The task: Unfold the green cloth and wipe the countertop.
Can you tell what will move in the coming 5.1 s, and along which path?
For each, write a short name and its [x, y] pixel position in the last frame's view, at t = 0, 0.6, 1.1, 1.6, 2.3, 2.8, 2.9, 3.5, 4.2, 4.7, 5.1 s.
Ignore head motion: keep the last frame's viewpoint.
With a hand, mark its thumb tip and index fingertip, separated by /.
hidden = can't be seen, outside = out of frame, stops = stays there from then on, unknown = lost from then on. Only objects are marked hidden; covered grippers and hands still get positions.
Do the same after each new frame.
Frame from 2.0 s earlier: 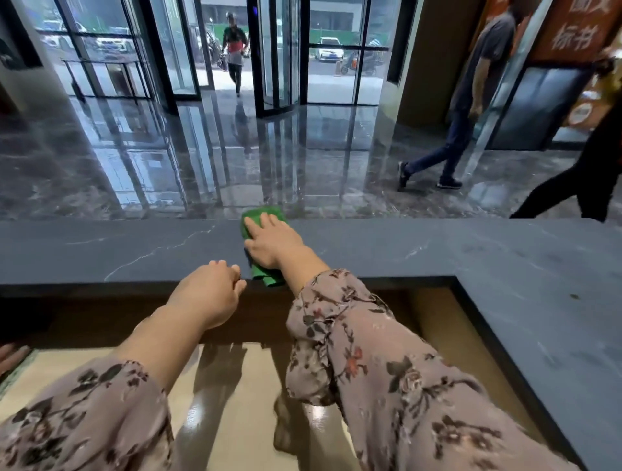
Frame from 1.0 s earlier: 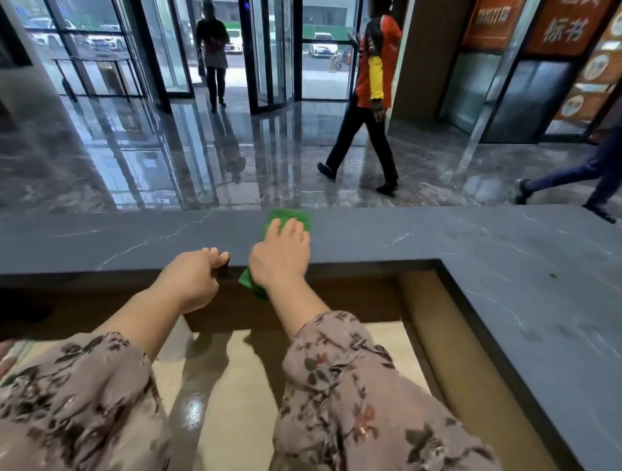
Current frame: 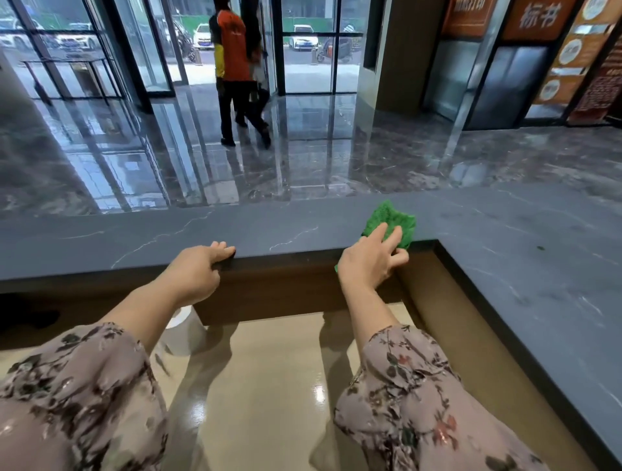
green cloth: [387, 229] [208, 243] [327, 230] [460, 231] [479, 264] [485, 279] [486, 277] [501, 259] [602, 239] [443, 234] [541, 220]
left hand: [210, 264]/[230, 239] [165, 259]/[190, 227] [245, 259]/[265, 224] [370, 262]/[379, 228] [384, 268]/[383, 233] [472, 284]/[459, 257] [487, 280]/[476, 262] [503, 289]/[490, 286] [509, 292]/[487, 286] [515, 290]/[488, 287] [517, 274]/[489, 280]
right hand: [366, 242]/[384, 225] [193, 254]/[199, 235] [332, 235]/[329, 225] [470, 232]/[465, 225] [507, 272]/[478, 236] [513, 293]/[484, 251] [511, 290]/[481, 249] [533, 263]/[493, 234] [614, 250]/[603, 220] [464, 254]/[438, 226] [566, 222]/[536, 201]

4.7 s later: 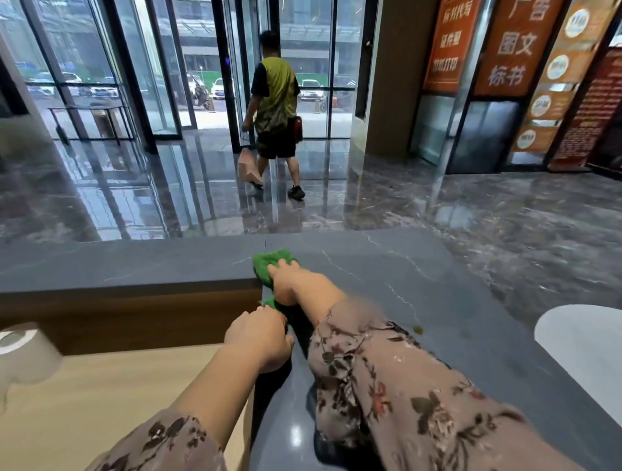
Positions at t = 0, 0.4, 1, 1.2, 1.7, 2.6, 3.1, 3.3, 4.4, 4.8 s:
green cloth: [271, 274] [382, 263] [333, 254] [265, 261] [387, 243] [285, 245] [414, 242] [406, 269] [433, 269] [469, 312]
left hand: [291, 329]/[281, 326] [297, 313]/[279, 318] [308, 318]/[283, 294] [306, 320]/[286, 289] [310, 317]/[287, 287] [310, 317]/[287, 290] [310, 318]/[286, 296] [311, 319]/[286, 298] [309, 315]/[283, 290] [299, 312]/[273, 289]
right hand: [283, 294]/[274, 266] [399, 266]/[382, 245] [337, 265]/[338, 243] [280, 272]/[271, 253] [395, 249]/[387, 228] [298, 246]/[284, 230] [420, 250]/[413, 229] [419, 273]/[397, 248] [454, 274]/[425, 249] [493, 323]/[462, 287]

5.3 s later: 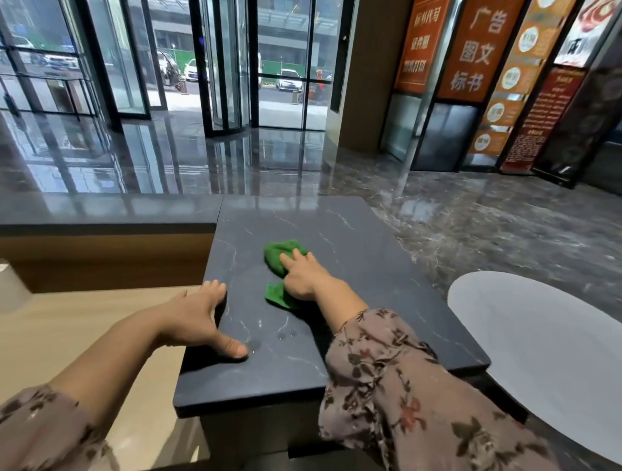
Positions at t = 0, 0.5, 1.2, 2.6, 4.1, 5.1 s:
green cloth: [285, 272] [395, 280] [291, 311] [407, 313] [263, 322] [218, 269]
left hand: [253, 360]/[232, 287] [249, 353]/[230, 287] [254, 347]/[217, 280] [225, 314]/[213, 307] [123, 283]/[173, 316] [144, 264]/[183, 292]
right hand: [292, 278]/[286, 253] [410, 286]/[400, 261] [304, 315]/[296, 283] [421, 322]/[413, 290] [245, 325]/[263, 288] [220, 277]/[217, 249]

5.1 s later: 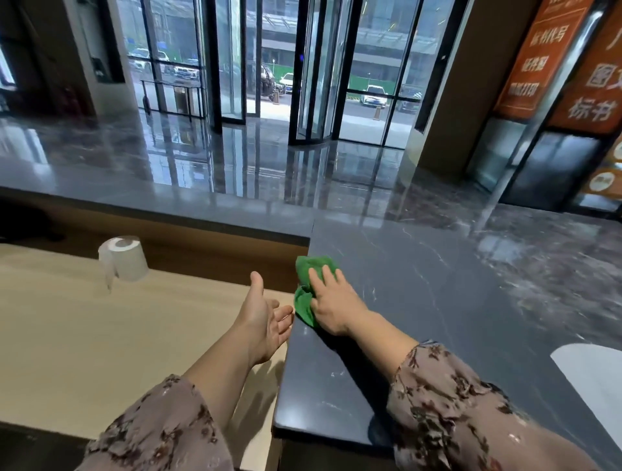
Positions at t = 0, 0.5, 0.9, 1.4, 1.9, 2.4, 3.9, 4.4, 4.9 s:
green cloth: [312, 286] [349, 254] [388, 246] [312, 250] [390, 252] [323, 233] [266, 399] [290, 403] [507, 439]
left hand: [256, 272]/[278, 302] [263, 255]/[281, 286] [262, 243]/[280, 270] [270, 227]/[285, 258] [278, 221]/[290, 252] [263, 226]/[279, 257] [234, 303]/[260, 341] [244, 320]/[271, 342] [349, 379]/[359, 391]
right hand: [314, 296]/[314, 266] [355, 259]/[352, 241] [391, 254]/[396, 240] [317, 256]/[314, 233] [391, 256]/[397, 241] [323, 239]/[328, 222] [267, 376]/[271, 366] [303, 429]/[297, 392] outside/[515, 432]

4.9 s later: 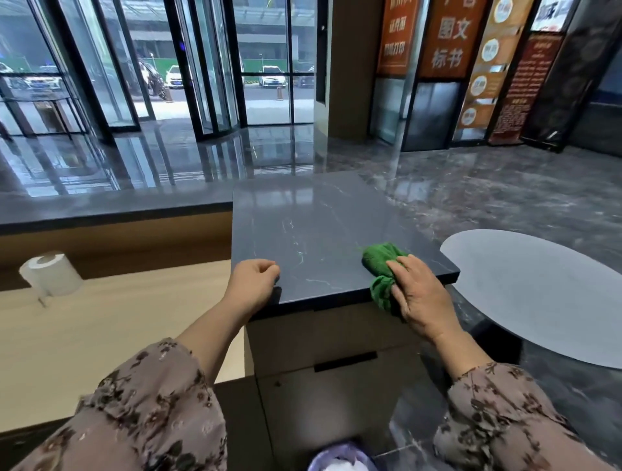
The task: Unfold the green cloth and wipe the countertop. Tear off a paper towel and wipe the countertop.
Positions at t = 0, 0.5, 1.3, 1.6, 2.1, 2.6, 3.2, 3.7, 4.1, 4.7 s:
green cloth: [385, 272] [397, 262] [205, 278] [185, 266] [169, 265] [162, 257] [175, 260] [182, 261] stops
left hand: [276, 267]/[284, 271] [275, 273]/[277, 266] [143, 290]/[146, 284] [125, 265]/[129, 263] [119, 263]/[120, 262] [126, 263]/[127, 263] [127, 265]/[129, 265] [90, 269]/[91, 270] [35, 271]/[29, 264] [62, 270]/[52, 259]
right hand: [392, 286]/[390, 268] [395, 268]/[399, 255] [207, 275]/[206, 269] [181, 241]/[179, 239] [160, 244]/[158, 242] [160, 248]/[155, 245] [165, 256]/[159, 256] [135, 267]/[136, 265] [106, 269]/[109, 267] [100, 272]/[107, 274]

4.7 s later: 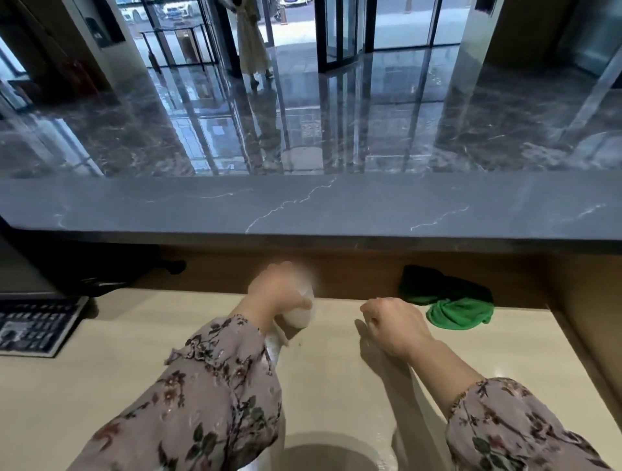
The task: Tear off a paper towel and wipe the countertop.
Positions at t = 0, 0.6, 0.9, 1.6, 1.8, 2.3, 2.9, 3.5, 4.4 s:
white paper roll: [296, 301] [367, 331] [425, 380] outside [438, 467] [357, 436] [343, 461] [280, 356] [286, 315]
white paper towel sheet: hidden [364, 400] outside outside outside [523, 405] [493, 470] [520, 403] [437, 343]
left hand: [312, 301]/[291, 275] [380, 325]/[346, 330] [435, 386]/[402, 398] outside/[455, 434] [476, 442]/[423, 408] [392, 411]/[331, 364] [376, 448]/[318, 396] [309, 349]/[266, 318] [311, 342]/[257, 304]
right hand: [363, 315]/[363, 312] [395, 382]/[403, 351] [471, 428]/[472, 432] [534, 439]/[532, 466] [543, 433]/[543, 459] [543, 407]/[526, 398] outside/[450, 433] [476, 412]/[495, 376] [411, 362]/[421, 329]

